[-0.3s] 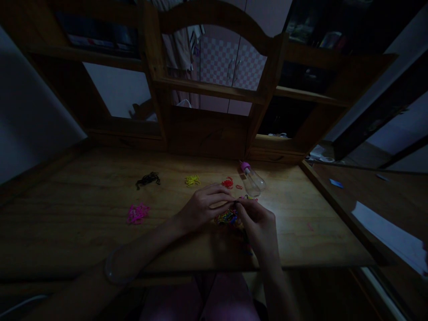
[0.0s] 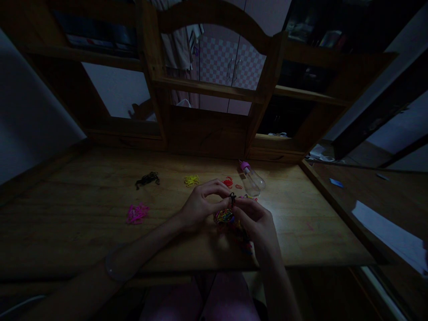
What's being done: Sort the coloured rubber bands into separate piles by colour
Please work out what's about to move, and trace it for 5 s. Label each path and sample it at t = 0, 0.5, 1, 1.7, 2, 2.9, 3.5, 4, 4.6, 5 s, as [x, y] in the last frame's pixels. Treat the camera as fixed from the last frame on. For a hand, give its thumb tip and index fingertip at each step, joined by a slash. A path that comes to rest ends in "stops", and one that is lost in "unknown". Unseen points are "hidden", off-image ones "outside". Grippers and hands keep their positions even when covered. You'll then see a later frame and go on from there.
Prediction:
black rubber band: [233, 198] [230, 196] [222, 185] hidden hidden hidden hidden hidden hidden hidden
red rubber band: hidden [230, 205] [237, 205] [240, 186] stops
left hand: [231, 200]/[232, 200] [230, 200]/[230, 198] [225, 189]/[223, 188] unknown
right hand: [234, 207]/[233, 202] [233, 206]/[234, 207] [239, 206]/[238, 209] [246, 182]/[242, 185] [244, 182]/[240, 187] [259, 187]/[258, 191] [278, 170]/[264, 177] [285, 168]/[267, 176] [269, 174]/[261, 183] [245, 213]/[239, 210]

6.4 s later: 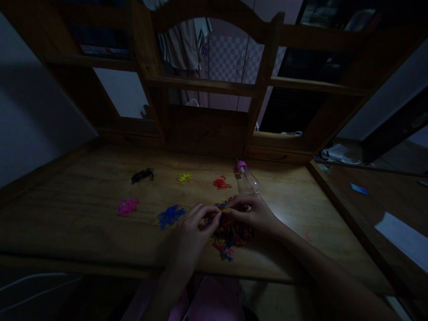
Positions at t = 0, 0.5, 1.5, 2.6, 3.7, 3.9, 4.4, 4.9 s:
yellow rubber band: [226, 210] [225, 213] [182, 175] hidden hidden hidden hidden hidden
yellow rubber band: hidden hidden hidden hidden [225, 206] [226, 207] [201, 192] [193, 176]
left hand: [218, 214]/[219, 215] [219, 215]/[221, 215] [187, 176]/[188, 175] [214, 212]/[218, 215] [222, 209]/[228, 208] [225, 210]/[229, 199] [204, 193]/[206, 190] [202, 191]/[202, 189]
right hand: [228, 212]/[224, 211] [226, 216]/[224, 216] [240, 198]/[237, 200] [239, 201]/[235, 202] [231, 217]/[229, 211] [229, 219]/[228, 210] [235, 204]/[232, 204] [236, 203]/[234, 204]

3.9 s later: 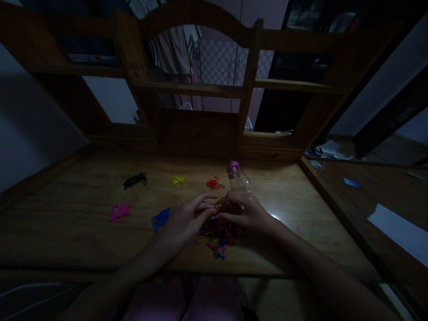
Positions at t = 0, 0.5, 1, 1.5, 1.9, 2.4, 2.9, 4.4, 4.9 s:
yellow rubber band: [217, 207] [192, 193] [184, 178] hidden hidden hidden hidden hidden hidden
left hand: [215, 209]/[220, 198] [196, 194]/[198, 191] [194, 192]/[194, 190] [213, 217]/[219, 213] [213, 214]/[214, 215] [215, 206]/[215, 207] [217, 210]/[218, 208] [219, 227]/[224, 226] [214, 220]/[217, 223]
right hand: [220, 218]/[219, 210] [226, 203]/[223, 203] [226, 202]/[225, 203] [228, 201]/[226, 203] [228, 201]/[226, 203] [226, 205]/[224, 206] stops

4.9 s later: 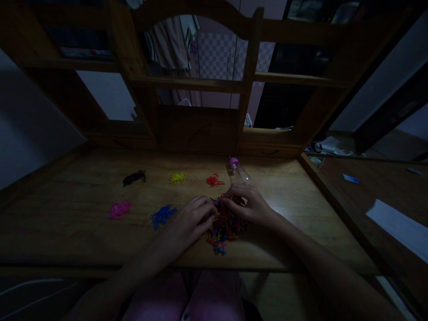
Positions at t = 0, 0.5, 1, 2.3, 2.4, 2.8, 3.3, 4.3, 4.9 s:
yellow rubber band: hidden hidden [221, 216] [210, 206] [209, 204] [213, 202] [187, 184] [182, 176] hidden
left hand: [214, 217]/[217, 219] [214, 218]/[219, 218] [216, 215]/[221, 217] [211, 204]/[212, 206] [211, 202]/[211, 203] [214, 201]/[214, 202] [189, 184]/[189, 184] [220, 200]/[222, 198] [223, 196]/[224, 195]
right hand: [226, 202]/[224, 202] [226, 201]/[224, 202] [226, 202]/[224, 202] [225, 199]/[224, 202] [223, 201]/[222, 203] [219, 208]/[218, 206] [223, 201]/[223, 201] [223, 200]/[224, 200] [225, 196]/[224, 198]

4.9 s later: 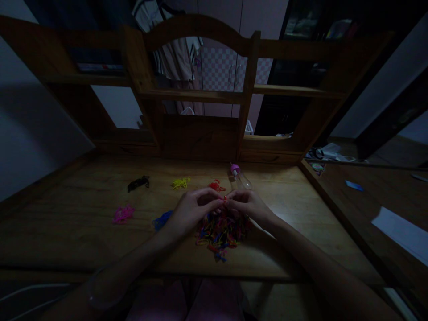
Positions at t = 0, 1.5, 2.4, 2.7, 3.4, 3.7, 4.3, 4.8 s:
black rubber band: hidden hidden hidden hidden hidden [209, 211] [208, 206] [178, 193]
right hand: [226, 202]/[225, 204] [235, 191]/[231, 192] stops

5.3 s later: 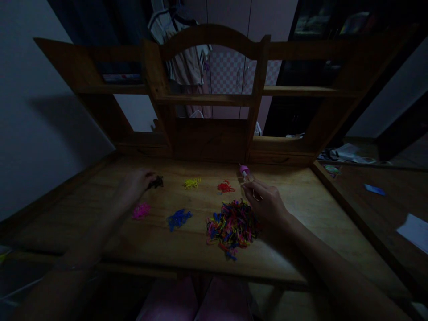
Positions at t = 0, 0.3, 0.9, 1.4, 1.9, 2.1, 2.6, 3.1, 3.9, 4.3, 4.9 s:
blue rubber band: hidden hidden hidden hidden hidden hidden [224, 207] [220, 206] [178, 214] hidden hidden
left hand: [157, 175]/[158, 175] [210, 192]/[211, 192] [196, 200]/[195, 204] [200, 209]/[205, 210] [216, 217]/[226, 218] [218, 216]/[227, 218] [220, 214]/[225, 216] [219, 207]/[224, 213] [176, 218]/[180, 214] [234, 259]/[237, 257] [220, 232]/[225, 238]
right hand: [246, 191]/[244, 192] [246, 191]/[244, 193] [245, 193]/[242, 195] [246, 192]/[243, 193] [245, 193]/[243, 195] [244, 193]/[242, 194] [245, 193]/[242, 195] [240, 198]/[238, 201] [241, 197]/[239, 200] [242, 196]/[240, 198] [234, 209]/[228, 206]

